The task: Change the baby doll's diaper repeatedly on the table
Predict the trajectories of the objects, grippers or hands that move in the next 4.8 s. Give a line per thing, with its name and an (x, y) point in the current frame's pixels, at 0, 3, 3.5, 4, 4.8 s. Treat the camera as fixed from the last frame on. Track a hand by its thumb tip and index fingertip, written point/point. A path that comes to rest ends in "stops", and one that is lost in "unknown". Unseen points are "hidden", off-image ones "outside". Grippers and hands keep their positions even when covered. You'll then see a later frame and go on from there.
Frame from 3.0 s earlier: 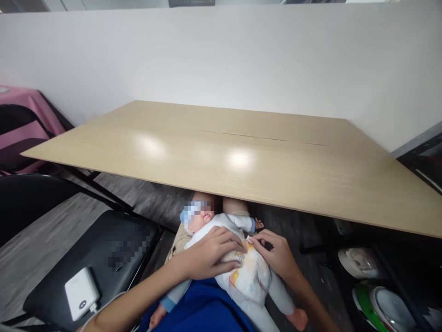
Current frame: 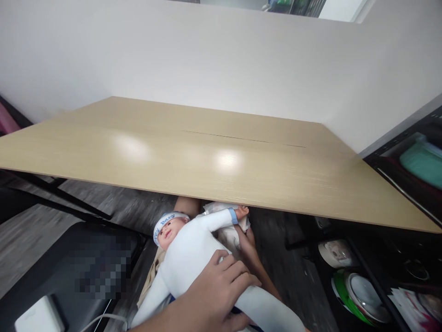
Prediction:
baby doll in white outfit: (207, 272) (203, 264) (202, 264) (201, 264) (192, 282)
white diaper with orange print: (228, 231) hidden hidden (224, 216) (224, 216)
left hand: (254, 321)/(261, 285) (259, 327)/(258, 283) (257, 324)/(257, 281) (257, 321)/(257, 280) (139, 293)/(131, 276)

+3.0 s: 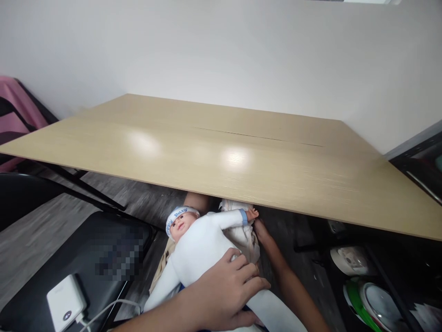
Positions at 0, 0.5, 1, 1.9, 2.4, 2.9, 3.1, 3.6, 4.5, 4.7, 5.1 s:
baby doll in white outfit: (213, 260) (212, 259) (211, 260) (202, 277) (231, 271) (239, 203) (237, 191) (236, 159) (237, 139) stops
left hand: (270, 328)/(269, 284) (268, 325)/(268, 282) (268, 322)/(268, 281) (152, 282)/(145, 266) (182, 257)/(193, 226) (206, 181)/(207, 173) (207, 170)/(200, 167) (211, 147)/(203, 145) (213, 129)/(208, 125) stops

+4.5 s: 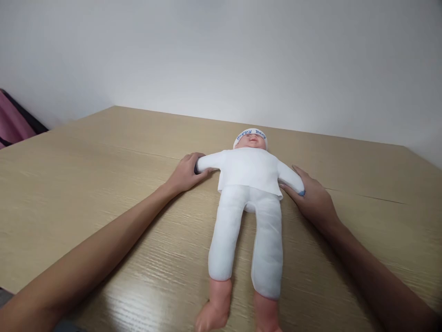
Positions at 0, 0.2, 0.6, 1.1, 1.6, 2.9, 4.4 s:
left hand: (213, 170)/(206, 158) (212, 169)/(208, 158) (212, 169)/(206, 156) (201, 175)/(196, 160) outside unknown
right hand: (283, 183)/(291, 167) (284, 182)/(287, 172) (283, 182)/(290, 173) (293, 197)/(307, 178) outside unknown

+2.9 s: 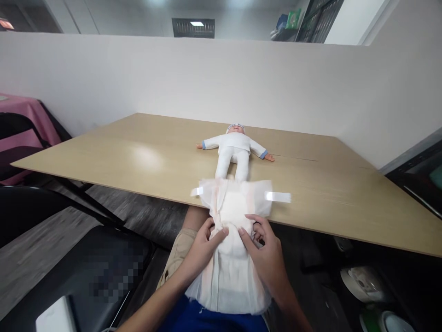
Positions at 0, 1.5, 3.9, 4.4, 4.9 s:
white diaper with orange print: (233, 244) (228, 207) (229, 171) (231, 168) (231, 168)
left hand: (231, 228)/(228, 223) (222, 181)/(246, 182) (241, 150)/(242, 140) (224, 171)/(228, 164) (209, 175)/(222, 174)
right hand: (242, 230)/(245, 220) (224, 210)/(221, 197) (239, 158)/(238, 147) (247, 166)/(236, 164) (250, 171)/(240, 175)

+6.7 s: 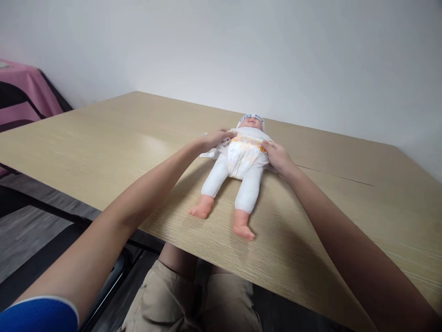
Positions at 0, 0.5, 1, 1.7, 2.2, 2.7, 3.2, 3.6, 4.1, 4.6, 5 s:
white diaper with orange print: (243, 157) (244, 157) (244, 157) (246, 158) (244, 165) (243, 163) (243, 161) (242, 161) (244, 161) (237, 154) (233, 158)
left hand: (238, 134)/(234, 141) (240, 131)/(235, 139) (240, 130)/(233, 140) (240, 128)/(236, 128) (269, 161)/(265, 152) (268, 165)/(265, 153) (267, 167)/(266, 152) (265, 166)/(265, 152) (263, 159)/(269, 144) (214, 151)/(216, 149) (211, 153)/(207, 153)
right hand: (259, 136)/(259, 148) (260, 135)/(264, 149) (261, 135)/(265, 148) (275, 165)/(279, 167) (271, 168)/(278, 173) (268, 172)/(276, 179) (279, 158)/(286, 171) (259, 147)/(263, 154) (261, 167)/(258, 149) (246, 148)/(242, 143) (225, 147)/(228, 145)

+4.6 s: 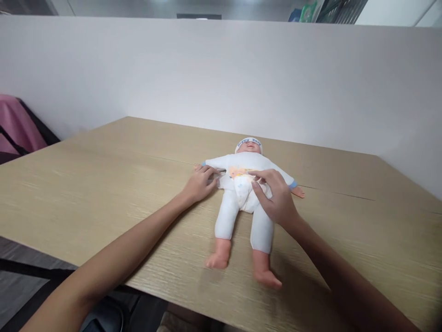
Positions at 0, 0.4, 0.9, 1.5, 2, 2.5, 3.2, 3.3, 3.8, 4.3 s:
left hand: (216, 179)/(218, 176) (213, 180)/(209, 181) (214, 179)/(207, 182) (242, 170)/(231, 175) (235, 159)/(233, 165) (231, 165)/(229, 165) (242, 207)/(233, 206) (244, 208)/(232, 206) (239, 207)/(236, 206) (238, 207)/(232, 201)
right hand: (255, 181)/(249, 175) (229, 177)/(231, 173) (229, 177)/(231, 169) (235, 174)/(235, 160) (238, 167)/(235, 160) (247, 168)/(239, 157) (253, 213)/(256, 215) (249, 212)/(254, 215) (247, 217)/(249, 212) (253, 209)/(260, 203)

